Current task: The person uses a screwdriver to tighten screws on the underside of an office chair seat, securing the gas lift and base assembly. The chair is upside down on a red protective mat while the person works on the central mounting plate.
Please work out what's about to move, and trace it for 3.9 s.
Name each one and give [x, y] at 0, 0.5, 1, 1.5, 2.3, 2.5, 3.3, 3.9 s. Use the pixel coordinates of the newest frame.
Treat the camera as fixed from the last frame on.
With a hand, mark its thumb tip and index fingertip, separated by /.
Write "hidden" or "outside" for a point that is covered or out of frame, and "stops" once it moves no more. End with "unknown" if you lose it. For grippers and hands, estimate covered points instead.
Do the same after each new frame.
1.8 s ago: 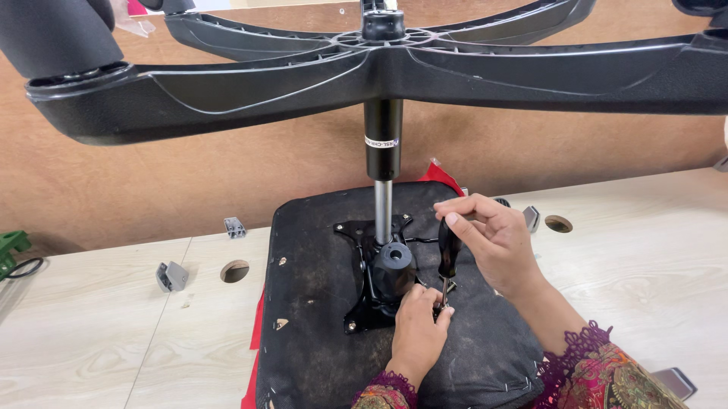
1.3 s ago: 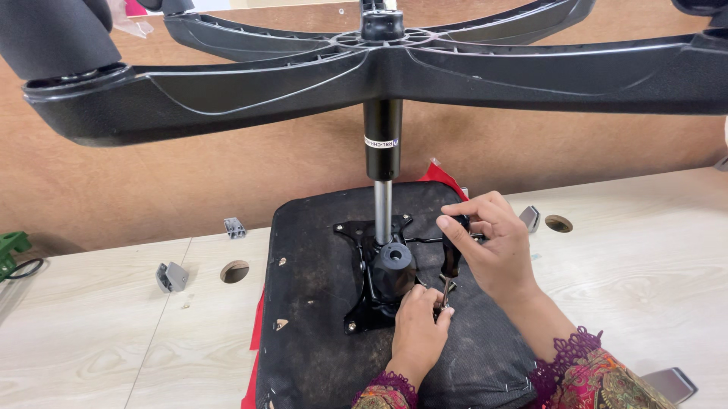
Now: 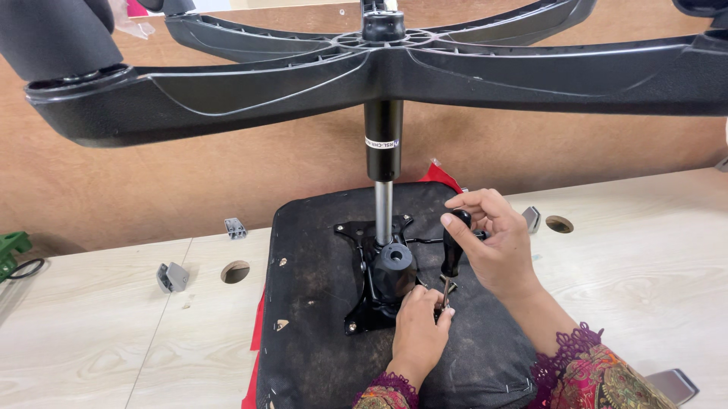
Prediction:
right hand: [447, 219]/[451, 207] [458, 214]/[445, 207] [442, 222]/[454, 213] [443, 225]/[441, 216] [442, 226]/[436, 219] [437, 225]/[444, 217] stops

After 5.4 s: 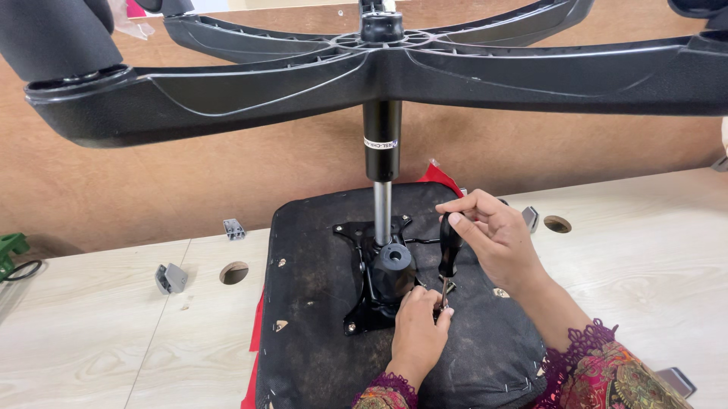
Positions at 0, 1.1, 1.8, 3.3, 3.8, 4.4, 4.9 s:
right hand: [451, 218]/[442, 212] [439, 225]/[450, 219] [439, 230]/[449, 220] [441, 229]/[439, 216] [446, 228]/[437, 216] [437, 228]/[451, 221] [444, 222]/[436, 214]

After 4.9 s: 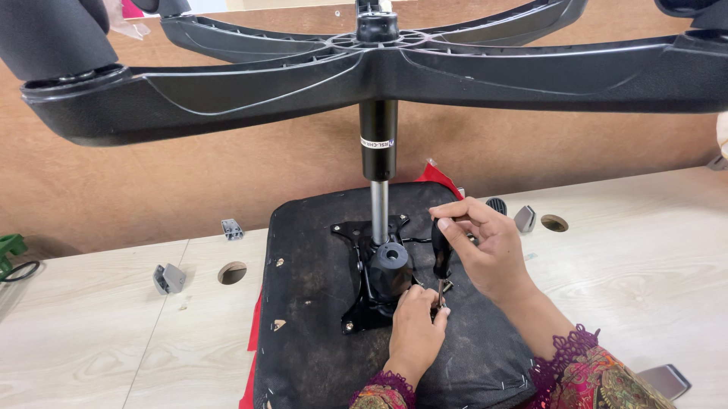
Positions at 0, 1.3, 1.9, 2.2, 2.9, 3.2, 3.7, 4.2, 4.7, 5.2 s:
right hand: [442, 221]/[434, 213] [432, 232]/[436, 224] [431, 229]/[446, 224] [446, 224]/[437, 218] [441, 229]/[431, 219] [431, 231]/[429, 217] [437, 229]/[433, 219] [426, 231]/[443, 225] [437, 227]/[435, 215] [441, 223]/[435, 217]

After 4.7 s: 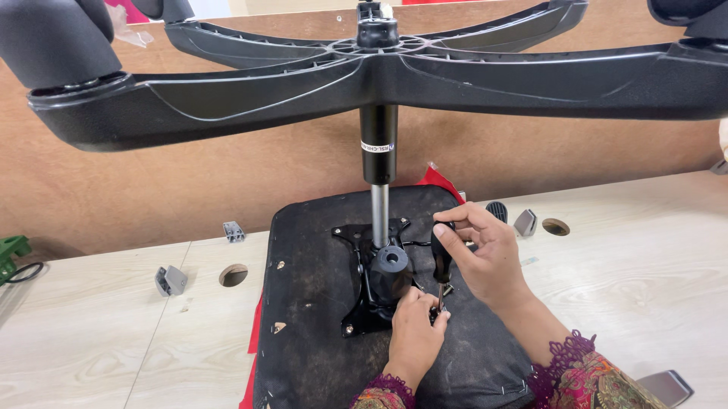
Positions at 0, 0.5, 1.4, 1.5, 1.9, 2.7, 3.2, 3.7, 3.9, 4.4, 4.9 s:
right hand: [438, 230]/[437, 218] [442, 226]/[437, 220] [439, 226]/[429, 222] [433, 233]/[430, 225] [422, 240]/[430, 230] [433, 234]/[441, 225] [437, 233]/[444, 222] [436, 236]/[429, 218] [427, 239]/[441, 226] [442, 236]/[437, 223] [435, 234]/[446, 220]

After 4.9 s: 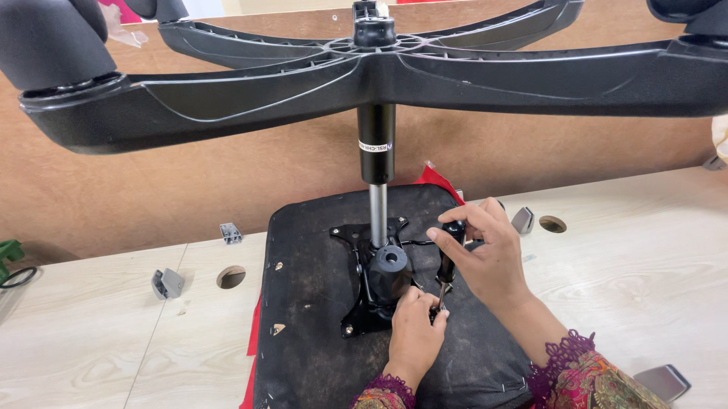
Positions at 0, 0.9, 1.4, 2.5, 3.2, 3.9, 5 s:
right hand: [433, 233]/[444, 219] [434, 235]/[437, 217] [427, 238]/[442, 222] [433, 235]/[436, 218] [430, 235]/[438, 221] [432, 232]/[454, 222] [441, 257]/[453, 218]

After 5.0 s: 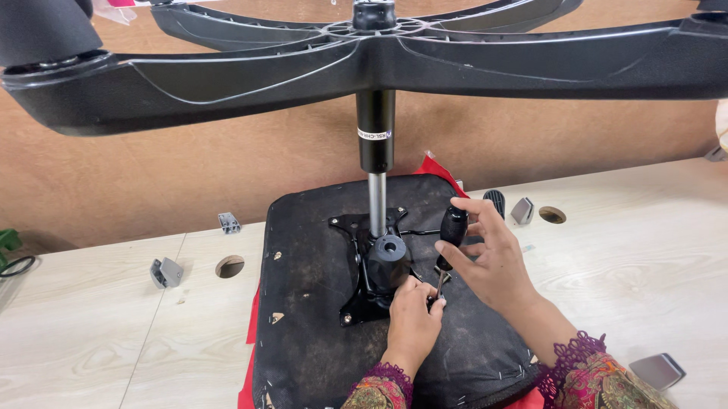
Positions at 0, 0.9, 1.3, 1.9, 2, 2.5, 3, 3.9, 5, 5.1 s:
right hand: [441, 246]/[454, 207] [446, 248]/[457, 208] [451, 241]/[471, 201] [454, 245]/[477, 208] [452, 248]/[473, 211] [440, 246]/[456, 210] [440, 242]/[457, 207] [452, 224]/[463, 205] [439, 224]/[450, 210] [437, 223]/[453, 216]

